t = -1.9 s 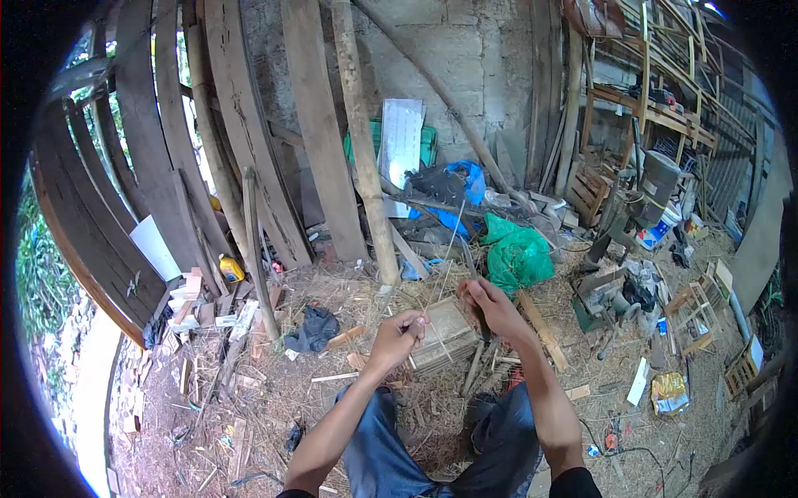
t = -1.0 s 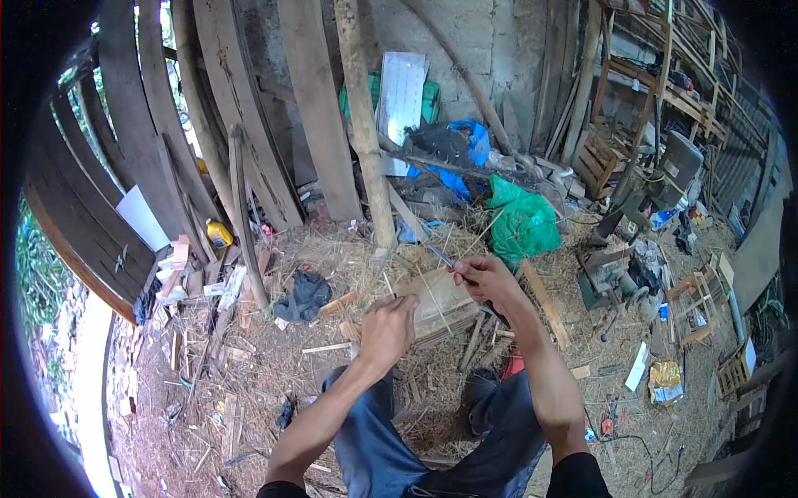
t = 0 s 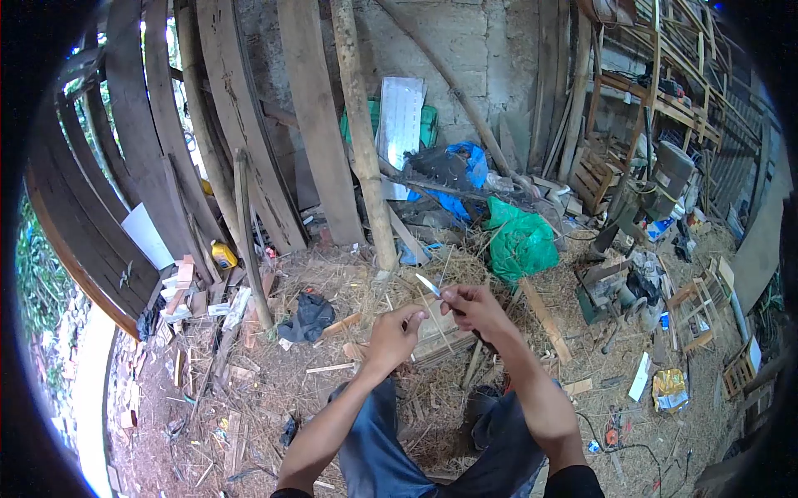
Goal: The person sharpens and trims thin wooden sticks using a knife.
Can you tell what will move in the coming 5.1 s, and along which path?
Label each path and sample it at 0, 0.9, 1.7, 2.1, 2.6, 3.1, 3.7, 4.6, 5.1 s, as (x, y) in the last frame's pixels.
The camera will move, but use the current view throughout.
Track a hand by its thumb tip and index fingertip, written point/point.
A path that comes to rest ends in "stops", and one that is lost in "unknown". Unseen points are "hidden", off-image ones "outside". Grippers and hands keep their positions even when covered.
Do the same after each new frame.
knife with dark handle: (450, 309) (455, 301) (461, 297) (495, 285) (476, 295) (448, 311) (465, 303) (536, 274) (486, 292)
thin wooden stick: (438, 286) (444, 294) (449, 291) (448, 310) (463, 286) (442, 306) (450, 308) (448, 324) (451, 302)
left hand: (421, 317)/(421, 313) (426, 310)/(430, 304) (414, 321)/(416, 320) (403, 344)/(408, 344) (422, 333)/(421, 329) (434, 320)/(434, 318) (426, 333)/(427, 333) (395, 349)/(397, 348) (418, 327)/(419, 322)
right hand: (447, 293)/(443, 302) (449, 284)/(442, 287) (453, 282)/(455, 294) (489, 267)/(489, 281) (471, 279)/(467, 288) (444, 302)/(444, 313) (459, 290)/(456, 296) (527, 259)/(522, 262) (481, 277)/(473, 273)

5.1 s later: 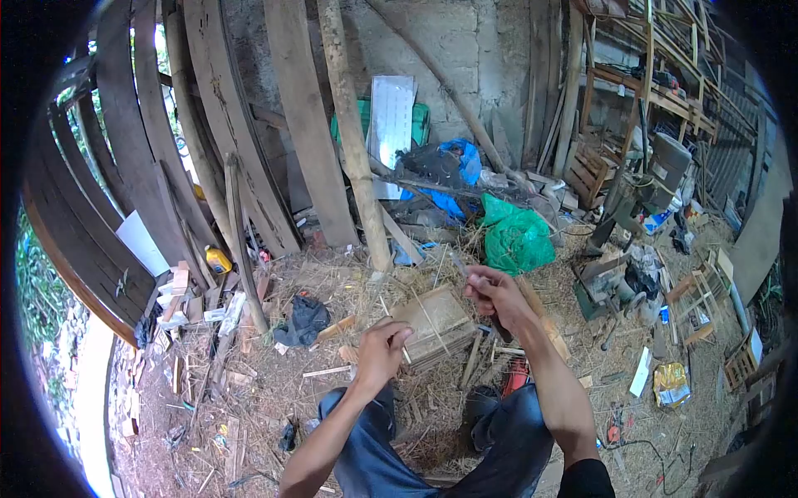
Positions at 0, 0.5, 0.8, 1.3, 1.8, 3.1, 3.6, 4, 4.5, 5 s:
knife with dark handle: (479, 294) (463, 303) (494, 288) (474, 296) (470, 299) (507, 285) (470, 298) (460, 304) (462, 303) (466, 293)
thin wooden stick: (443, 305) (454, 294) (452, 311) (451, 305) (448, 252) (464, 317) (458, 283) (456, 282) (457, 285) (444, 281)
left hand: (408, 332)/(410, 326) (424, 337)/(425, 332) (410, 355)/(413, 350) (412, 347)/(413, 340) (435, 306)/(439, 300) (432, 332)/(435, 331) (439, 308)/(443, 310) (437, 307)/(441, 313) (435, 309)/(439, 314) (420, 310)/(424, 317)
right hand: (473, 278)/(465, 274) (458, 290)/(458, 300) (487, 275)/(484, 281) (470, 287)/(471, 300) (460, 283)/(456, 282) (502, 260)/(496, 261) (463, 279)/(455, 286) (451, 285)/(449, 297) (452, 285)/(449, 296) (455, 277)/(452, 285)

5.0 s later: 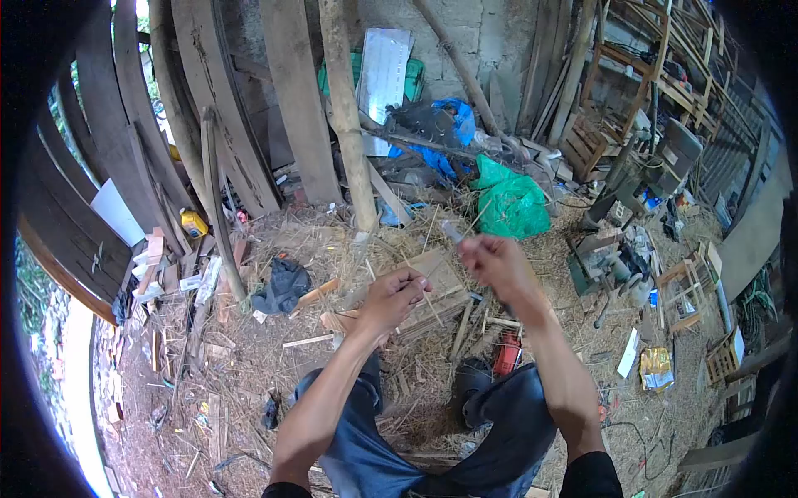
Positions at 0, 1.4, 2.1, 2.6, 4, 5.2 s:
knife with dark handle: (476, 261) (491, 261) (522, 258) (481, 266) (515, 255) (503, 291)
thin wooden stick: (453, 247) (462, 261) (478, 261) (470, 250) (463, 253) (428, 229)
left hand: (424, 281)/(429, 289) (434, 291)/(430, 290) (445, 291)/(439, 289) (438, 283)/(432, 282) (426, 282)/(426, 283) (417, 274)/(420, 275)
right hand: (465, 242)/(460, 251) (481, 237)/(476, 247) (512, 226)/(504, 235) (476, 246)/(466, 252) (502, 238)/(510, 234) (485, 285)/(491, 276)

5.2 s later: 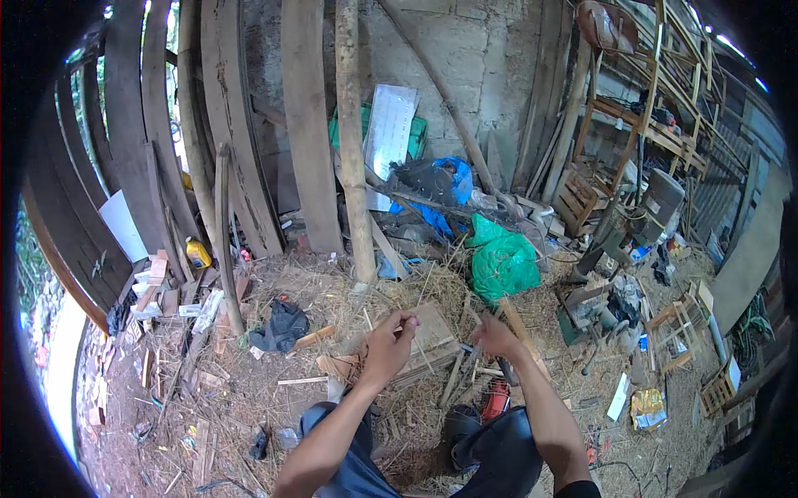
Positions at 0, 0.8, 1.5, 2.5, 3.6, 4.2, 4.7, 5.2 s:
knife with dark handle: (491, 341) (478, 305) (455, 339) (468, 337) (471, 388) (496, 354) (514, 360) (497, 363)
thin wooden stick: (424, 284) (429, 286) (403, 266) (461, 311) (469, 368) (460, 363) (462, 373) (461, 383)
left hand: (413, 322)/(415, 324) (420, 327)/(423, 327) (403, 306)/(404, 305) (441, 334)/(445, 338) (447, 396)/(453, 397) (417, 394)/(424, 401) (426, 405)/(429, 408) (430, 409)/(430, 407)
right hand: (474, 335)/(480, 328) (473, 294)/(469, 288) (443, 330)/(441, 327) (457, 316)/(457, 327) (466, 374)/(462, 385) (493, 342)/(484, 341) (503, 334)/(493, 335) (490, 344)/(481, 349)

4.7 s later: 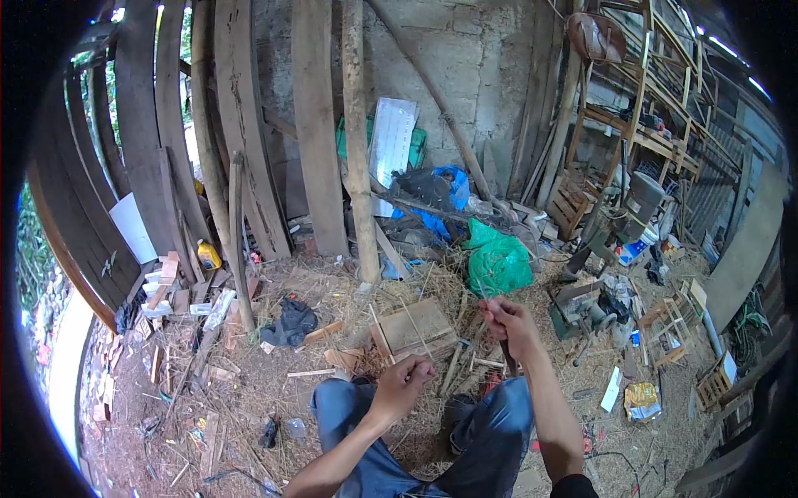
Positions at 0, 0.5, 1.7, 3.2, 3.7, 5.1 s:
knife with dark handle: (499, 330) (485, 332) (449, 354) (498, 329) (454, 348) (483, 345)
left hand: (428, 365)/(430, 370) (431, 368)/(431, 368) (431, 359)/(432, 358) (425, 366)/(425, 370) (431, 348)/(430, 350) (417, 356)/(413, 356)
right hand: (489, 308)/(481, 309) (478, 315)/(472, 321) (443, 340)/(443, 353) (489, 300)/(482, 305) (448, 334)/(440, 341) (472, 319)/(464, 321)

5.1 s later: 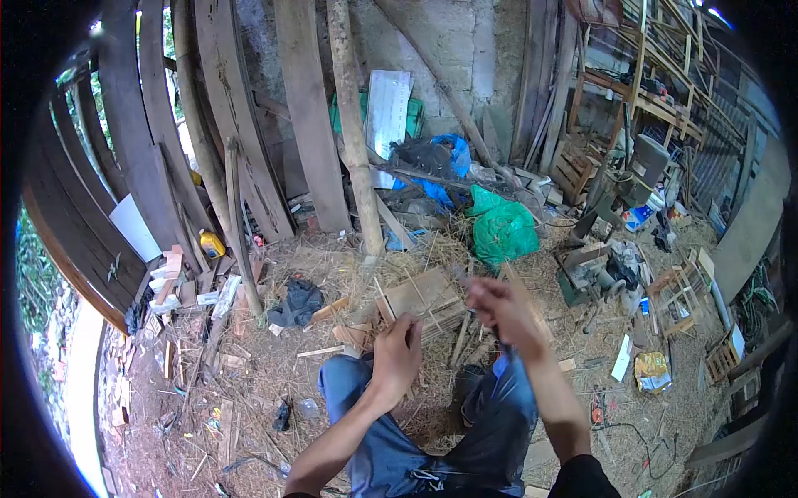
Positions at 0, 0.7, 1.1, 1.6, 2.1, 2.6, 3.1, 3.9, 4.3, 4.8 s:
knife with dark handle: (487, 314) (462, 314) (497, 299) (478, 289) (453, 314) (461, 312) (447, 321) (479, 276) (465, 290) (451, 288)
thin wooden stick: (446, 306) (447, 308) (448, 305) (445, 308) (441, 314) (441, 308) (442, 316) (429, 263) (429, 250) (413, 221)
left hand: (419, 328)/(415, 328) (431, 327)/(429, 324) (415, 322)/(414, 322) (420, 321)/(426, 324) (422, 323)/(428, 327) (423, 327)/(428, 330) (427, 328)/(431, 335) (409, 296)/(409, 295) (416, 249)/(416, 241) (428, 260)/(430, 259)
right hand: (476, 287)/(467, 289) (456, 302)/(448, 310) (487, 278)/(481, 280) (461, 268)/(455, 269) (432, 309)/(431, 309) (450, 297)/(442, 302) (443, 309)/(438, 315) (461, 251)/(456, 253) (446, 276)/(448, 283) (438, 268)/(433, 271)

